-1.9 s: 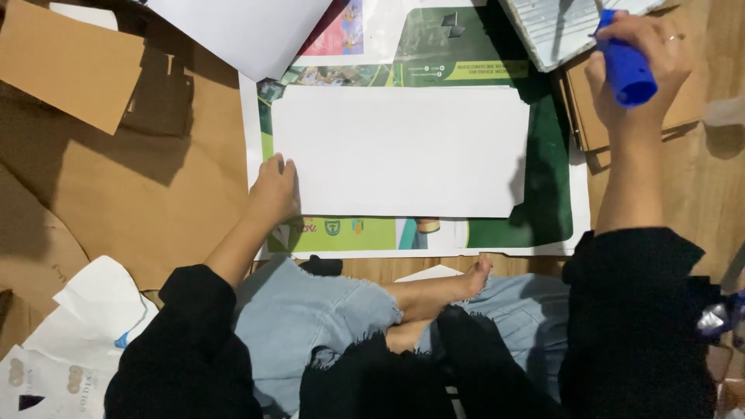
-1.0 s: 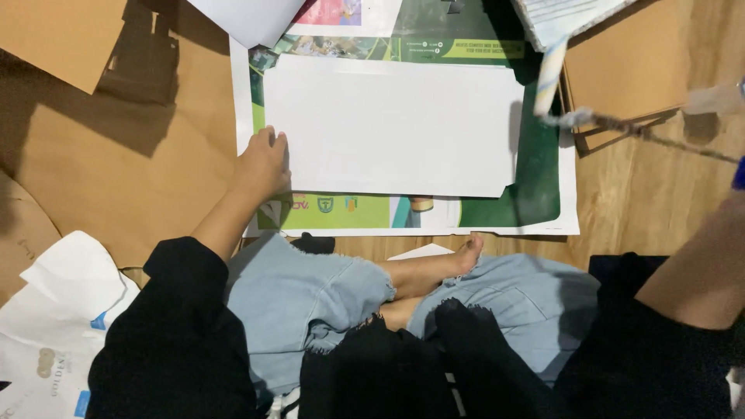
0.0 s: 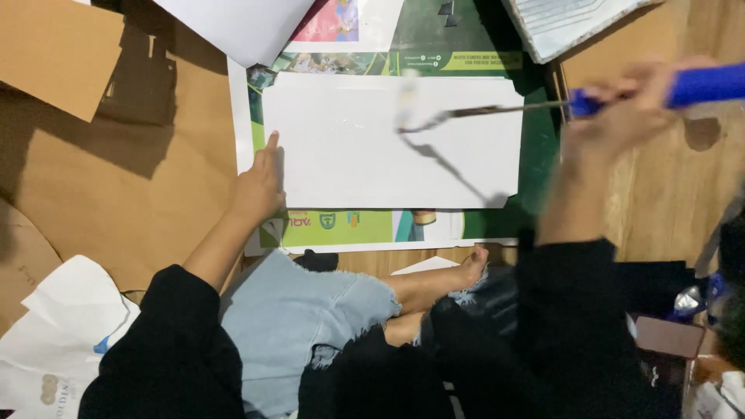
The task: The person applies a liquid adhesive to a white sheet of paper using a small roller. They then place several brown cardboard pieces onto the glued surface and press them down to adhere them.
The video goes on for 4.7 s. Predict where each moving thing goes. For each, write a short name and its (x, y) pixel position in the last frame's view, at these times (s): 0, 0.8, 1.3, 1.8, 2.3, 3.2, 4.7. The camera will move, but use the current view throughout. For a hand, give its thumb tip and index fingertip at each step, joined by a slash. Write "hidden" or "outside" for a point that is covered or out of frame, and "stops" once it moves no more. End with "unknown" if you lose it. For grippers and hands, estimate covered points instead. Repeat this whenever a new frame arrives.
small roller with blue handle: (573, 104) (428, 82) (643, 95) (714, 194) (566, 226) (610, 239) (622, 230)
left hand: (277, 190)/(277, 140) (277, 195)/(270, 146) (269, 186)/(273, 144) (269, 189)/(272, 140) (272, 195)/(268, 137) (274, 192)/(267, 136) (280, 195)/(261, 134)
right hand: (673, 65)/(650, 70) (465, 45)/(484, 56) outside/(724, 77) outside (584, 261)/(586, 267) (650, 252)/(664, 259) (690, 213)/(728, 212)

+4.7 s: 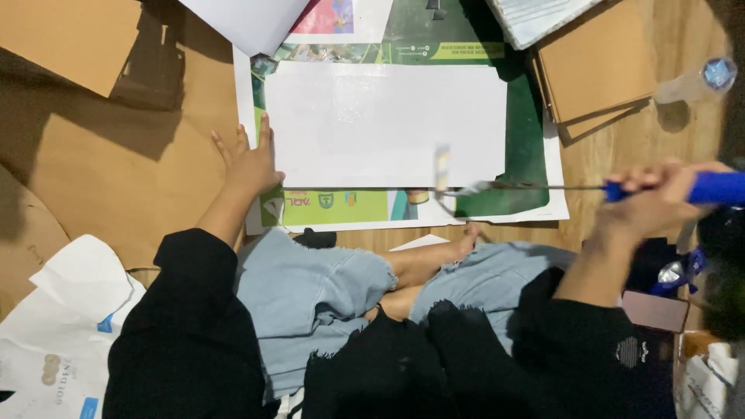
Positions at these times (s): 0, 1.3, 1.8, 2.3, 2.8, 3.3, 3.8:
small roller with blue handle: (605, 189) (391, 150) (368, 124) (354, 83) (377, 79) (533, 130) (402, 137)
left hand: (285, 176)/(267, 118) (198, 124)/(187, 110) (188, 117)/(173, 101) (189, 114)/(186, 106) (216, 117)/(213, 112) (243, 116)/(251, 120) (217, 111)/(218, 107)
right hand: (665, 166)/(698, 160) (428, 114)/(449, 118) (419, 81)/(433, 97) (394, 32)/(412, 52) (422, 36)/(440, 55) (584, 99)/(579, 114) (435, 103)/(454, 112)

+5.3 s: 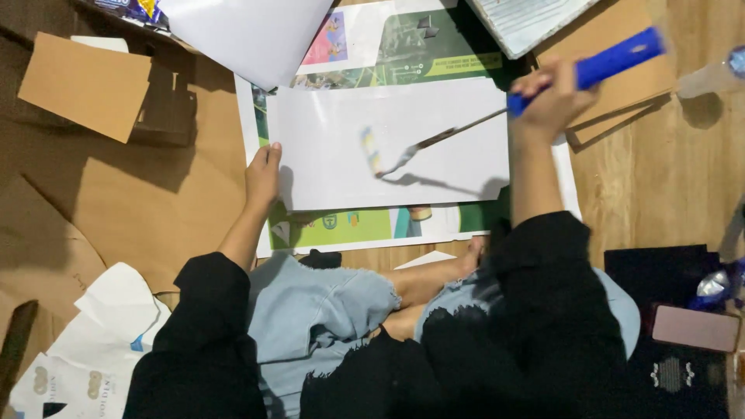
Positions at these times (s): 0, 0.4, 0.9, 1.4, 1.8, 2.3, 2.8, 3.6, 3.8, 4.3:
small roller with blue handle: (511, 108) (571, 84) (709, 129) (559, 184) (647, 210) (686, 216) (591, 103) (547, 20) (543, 90) (551, 100)
left hand: (275, 146)/(280, 149) (271, 142)/(274, 144) (271, 151)/(278, 158) (278, 151)/(279, 153) (278, 150)/(279, 150) (273, 146)/(279, 145) (280, 143)/(272, 141) (281, 145)/(268, 139) (283, 141)/(271, 129) (309, 167)/(312, 141)
right hand: (553, 61)/(563, 62) (635, 45)/(637, 59) outside (595, 153)/(635, 156) (708, 188)/(710, 203) outside (595, 127)/(609, 123) (540, 54)/(551, 44) (537, 126)/(556, 127) (538, 144)/(568, 131)

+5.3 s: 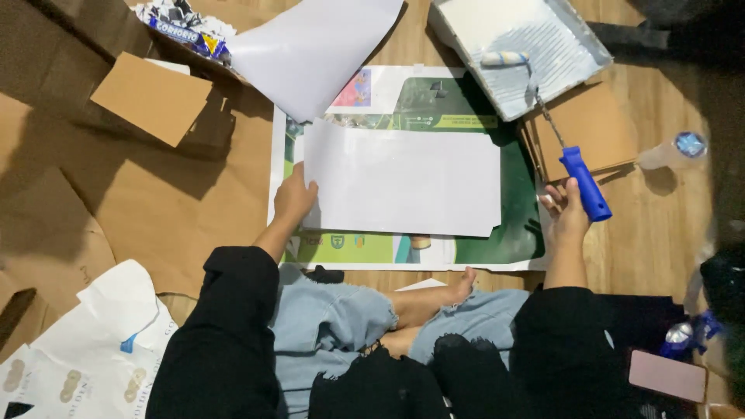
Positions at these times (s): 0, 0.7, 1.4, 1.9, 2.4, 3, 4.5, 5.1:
small roller with blue handle: (566, 149) (572, 150) (569, 153) (569, 149) (517, 150) stops
square brown cardboard piece: (584, 132) (584, 132) (584, 132) (584, 132) (584, 132) (587, 125) (590, 115) (599, 108)
left hand: (314, 184)/(303, 166) (318, 186)/(305, 167) (314, 184)/(302, 166) (310, 183)/(294, 171) (311, 185)/(295, 168) (305, 185)/(295, 174) (308, 183)/(295, 173) (300, 176)/(287, 165)
right hand: (572, 175)/(567, 181) (593, 184)/(577, 194) (583, 186)/(569, 196) (562, 188)/(566, 188) (566, 176)/(570, 167) (552, 174)/(582, 171) (559, 151)/(589, 175) (595, 165)/(612, 163)

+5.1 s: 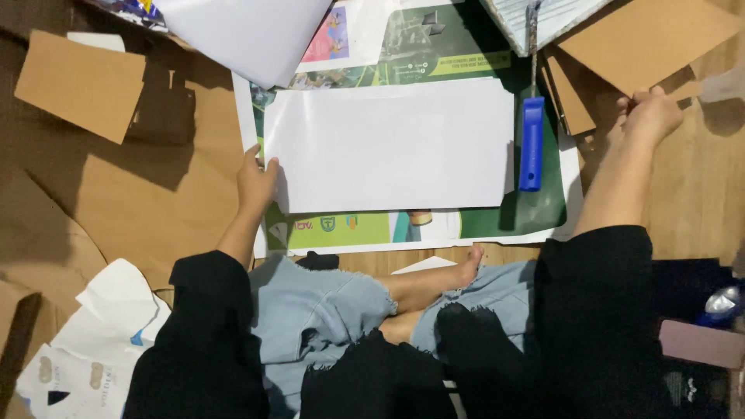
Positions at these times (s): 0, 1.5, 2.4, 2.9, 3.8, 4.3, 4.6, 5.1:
square brown cardboard piece: (646, 35) (398, 151) (389, 148) stops
left hand: (272, 158)/(259, 145) (329, 182)/(321, 149) (339, 189)/(332, 154) (340, 192)/(334, 155) (340, 189)/(333, 155) (341, 189)/(333, 157) (340, 189)/(330, 171) (332, 198)/(335, 165)
right hand: (634, 109)/(656, 106) (444, 178)/(458, 143) (434, 173)/(446, 140) (432, 172)/(446, 148) (430, 171)/(445, 148) (465, 178)/(463, 181) (448, 196)/(450, 192) (452, 191)/(453, 192)

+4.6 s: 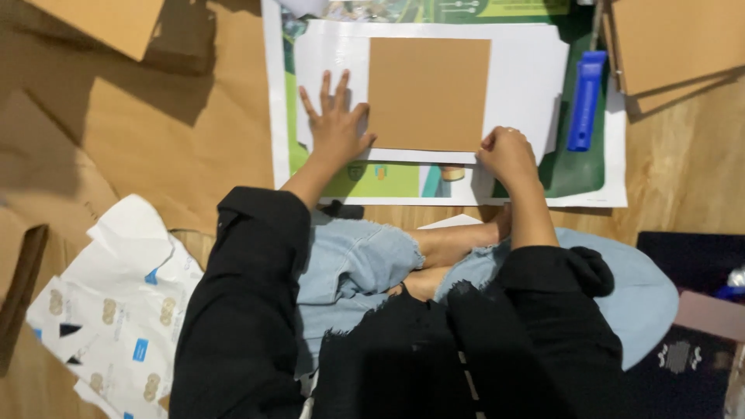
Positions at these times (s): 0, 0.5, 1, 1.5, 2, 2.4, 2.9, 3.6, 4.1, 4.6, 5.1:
left hand: (372, 137)/(364, 116) (363, 147)/(369, 111) stops
right hand: (485, 153)/(487, 149) (489, 147)/(489, 149) (482, 146)/(487, 151) (479, 148)/(485, 153) (483, 150)/(485, 150) (508, 141)/(499, 140) (493, 149)/(491, 150) (485, 148)/(485, 154) stops

